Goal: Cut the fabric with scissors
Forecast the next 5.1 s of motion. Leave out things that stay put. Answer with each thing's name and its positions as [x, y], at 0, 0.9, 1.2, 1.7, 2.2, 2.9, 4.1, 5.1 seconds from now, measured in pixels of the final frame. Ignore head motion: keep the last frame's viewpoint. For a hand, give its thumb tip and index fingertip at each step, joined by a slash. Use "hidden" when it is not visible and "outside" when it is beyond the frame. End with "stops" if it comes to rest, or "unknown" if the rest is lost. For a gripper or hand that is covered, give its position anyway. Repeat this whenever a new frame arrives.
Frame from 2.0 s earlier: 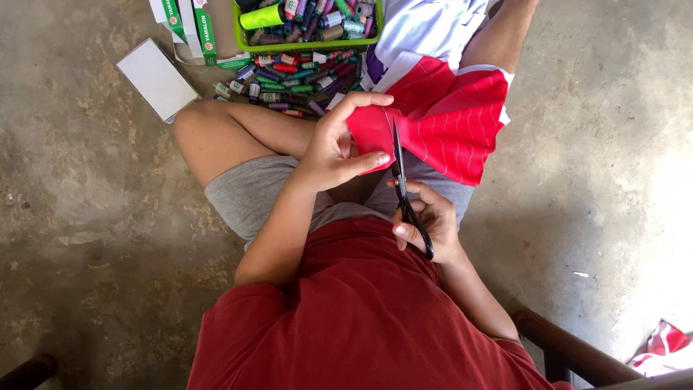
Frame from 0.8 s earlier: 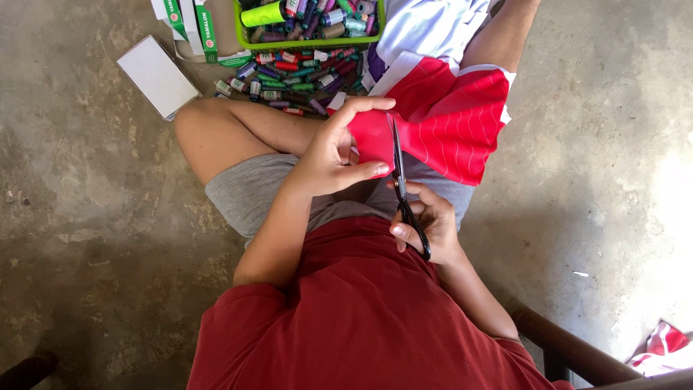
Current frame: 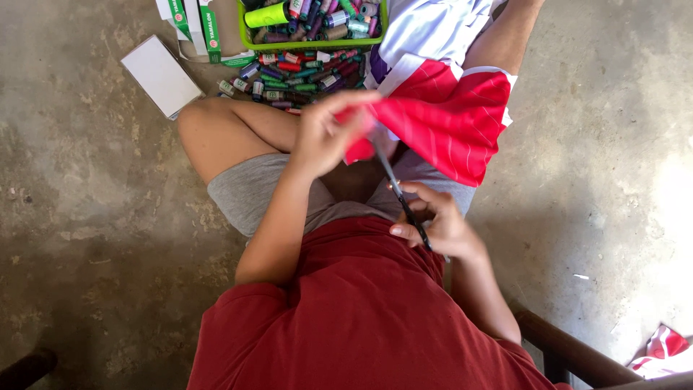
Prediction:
black scissors: [395, 187] [530, 116] [589, 81] [490, 135] [415, 202] [411, 192] [405, 194] [420, 166]
red pinstriped fabric: [442, 121] [425, 100] [424, 72] [419, 113] [438, 130] [436, 136] [431, 138] [423, 131]
left hand: [373, 115]/[379, 93] [350, 41]/[364, 24] [350, 122]/[376, 75] [375, 119]/[378, 88] [397, 131]/[396, 44] [401, 164]/[403, 69] [395, 170]/[397, 76] [354, 111]/[376, 95]
right hand: [392, 234]/[394, 191] [515, 122]/[530, 92] [542, 121]/[577, 91] [462, 175]/[489, 134] [422, 251]/[399, 203] [410, 243]/[398, 192] [395, 240]/[395, 192] [421, 187]/[422, 152]

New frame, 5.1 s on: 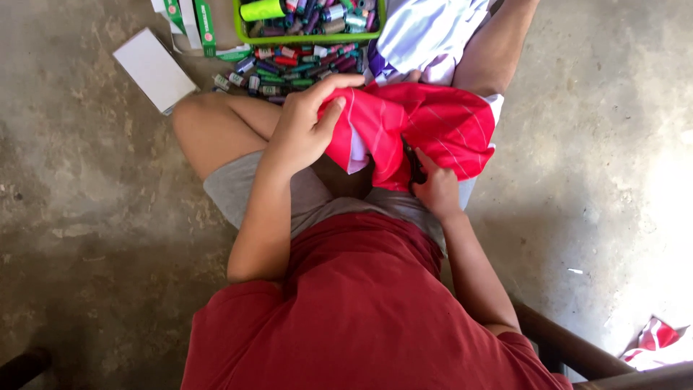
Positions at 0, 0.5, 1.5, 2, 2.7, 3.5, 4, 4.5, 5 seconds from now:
black scissors: [415, 164] [636, 84] [397, 180] [397, 182] [399, 185] [396, 186] stops
red pinstriped fabric: [417, 128] [458, 106] [435, 116] [434, 116] [433, 117] [431, 117] stops
left hand: [348, 107]/[369, 91] [358, 96]/[379, 90] [379, 146]/[383, 83] [381, 164]/[383, 85] [378, 169]/[382, 88] [375, 171]/[380, 91] [372, 176]/[378, 93] [368, 180]/[373, 95] [369, 180]/[374, 98]
right hand: [415, 184]/[416, 150] [584, 103]/[656, 82] [419, 232]/[400, 179] [413, 238]/[400, 180] [415, 243]/[401, 182] [406, 240]/[399, 185] [404, 247]/[397, 183] [405, 247]/[397, 185] [399, 244]/[395, 187]

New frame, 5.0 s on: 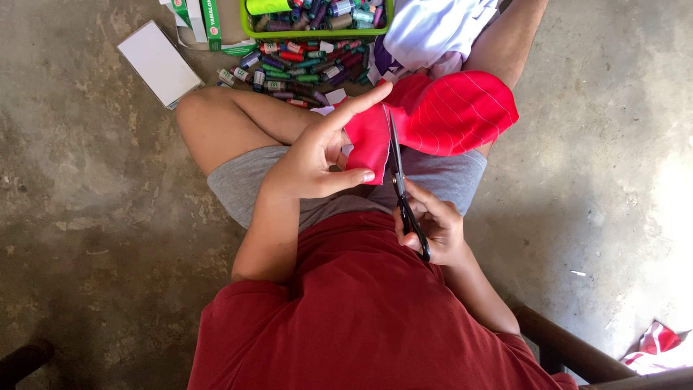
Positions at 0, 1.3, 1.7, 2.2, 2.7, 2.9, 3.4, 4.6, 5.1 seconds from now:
left hand: [376, 175]/[384, 90] [381, 154]/[388, 91] [380, 159]/[389, 93] [377, 157]/[371, 77] [372, 160]/[370, 82] [374, 160]/[373, 85] [375, 160]/[373, 87] [368, 158]/[377, 95] [365, 175]/[368, 82]

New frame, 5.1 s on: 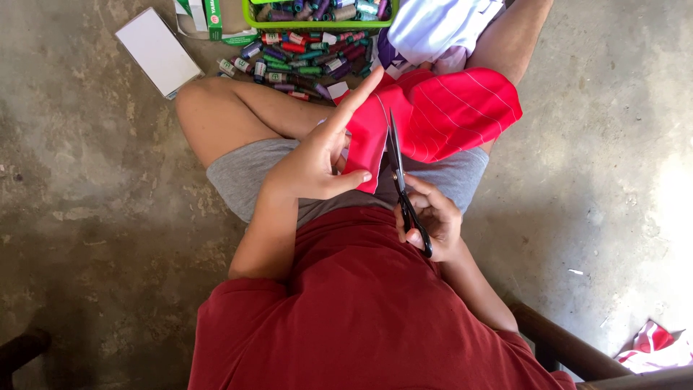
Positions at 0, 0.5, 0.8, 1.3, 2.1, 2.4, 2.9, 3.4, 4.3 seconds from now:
black scissors: [400, 181] [400, 180] [399, 179] [396, 179] [403, 152] [412, 137] [412, 104] [404, 77] [451, 121]
red pinstriped fabric: [439, 114] [437, 115] [437, 114] [433, 115] [419, 114] [442, 112] [442, 112] [442, 112] [419, 117]
left hand: [369, 170]/[376, 74] [373, 174]/[378, 75] [373, 174]/[376, 74] [372, 174]/[371, 76] [317, 88]/[322, 72] [383, 160]/[391, 180] [423, 183]/[417, 181] [426, 207]/[421, 192] [321, 118]/[316, 112]
right hand: [409, 235]/[407, 176] [404, 233]/[406, 175] [402, 232]/[406, 175] [398, 228]/[405, 175] [404, 185]/[407, 152] [402, 159]/[413, 135] [414, 102]/[416, 95] [401, 83]/[408, 71] [452, 154]/[462, 121]

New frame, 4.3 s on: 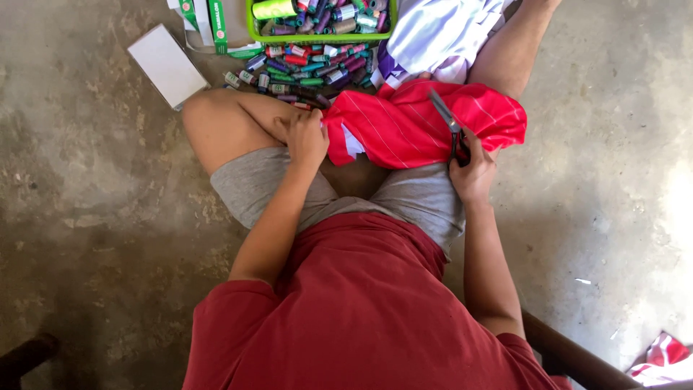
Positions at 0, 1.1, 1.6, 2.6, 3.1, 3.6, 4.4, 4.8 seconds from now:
black scissors: [454, 128] [468, 117] [474, 111] [539, 116] [583, 136] [486, 136] [482, 158] [496, 139]
red pinstriped fabric: [420, 124] [449, 110] [450, 108] [448, 119] [463, 123] [445, 121] [433, 136] [441, 142]
left hand: [325, 126]/[320, 121] [378, 113]/[382, 76] [375, 114]/[372, 114] [367, 30]/[367, 24] [364, 154]/[366, 143] [354, 142]/[353, 145] [360, 135]/[364, 143] [357, 121]/[357, 126]
right hand: [456, 160]/[465, 127] [465, 148]/[475, 119] [467, 145]/[482, 117] [544, 127]/[555, 102] [565, 163]/[592, 138] [483, 165]/[495, 144] [485, 184]/[489, 160] [491, 167]/[508, 145]

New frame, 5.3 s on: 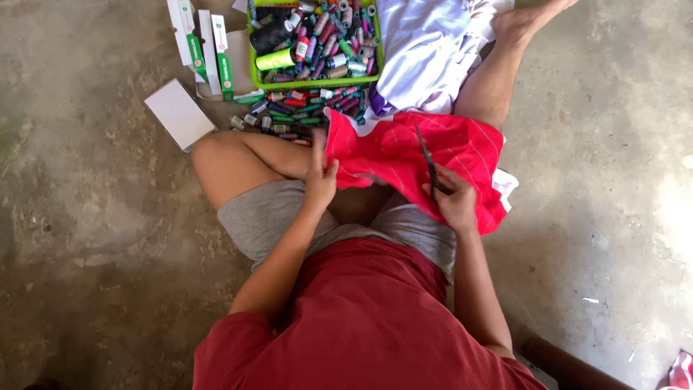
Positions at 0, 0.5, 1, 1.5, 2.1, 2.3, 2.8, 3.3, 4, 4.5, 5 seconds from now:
black scissors: [429, 161] [435, 160] [429, 159] [417, 166] [416, 194] [414, 198] [414, 205] [410, 210] [407, 212] stops
red pinstriped fabric: [414, 155] [422, 159] [437, 161] [437, 164] [445, 152] [444, 155] [448, 158] [450, 164] [443, 168] stops
left hand: [337, 156]/[319, 129] [343, 170]/[344, 167] [353, 182]/[360, 175] [365, 171]/[362, 151] [380, 139]/[381, 89] [382, 150]/[381, 91] [390, 163]/[378, 93] [396, 191]/[395, 108] [392, 195]/[390, 111] [391, 196]/[389, 111] [392, 203]/[389, 115]
right hand: [420, 185]/[432, 164] [440, 180]/[434, 174] [432, 184]/[420, 167] [405, 197]/[410, 176] [442, 245]/[413, 199] [444, 246]/[411, 204] [449, 256]/[412, 213] [431, 263]/[408, 210] [423, 272]/[407, 217] stops

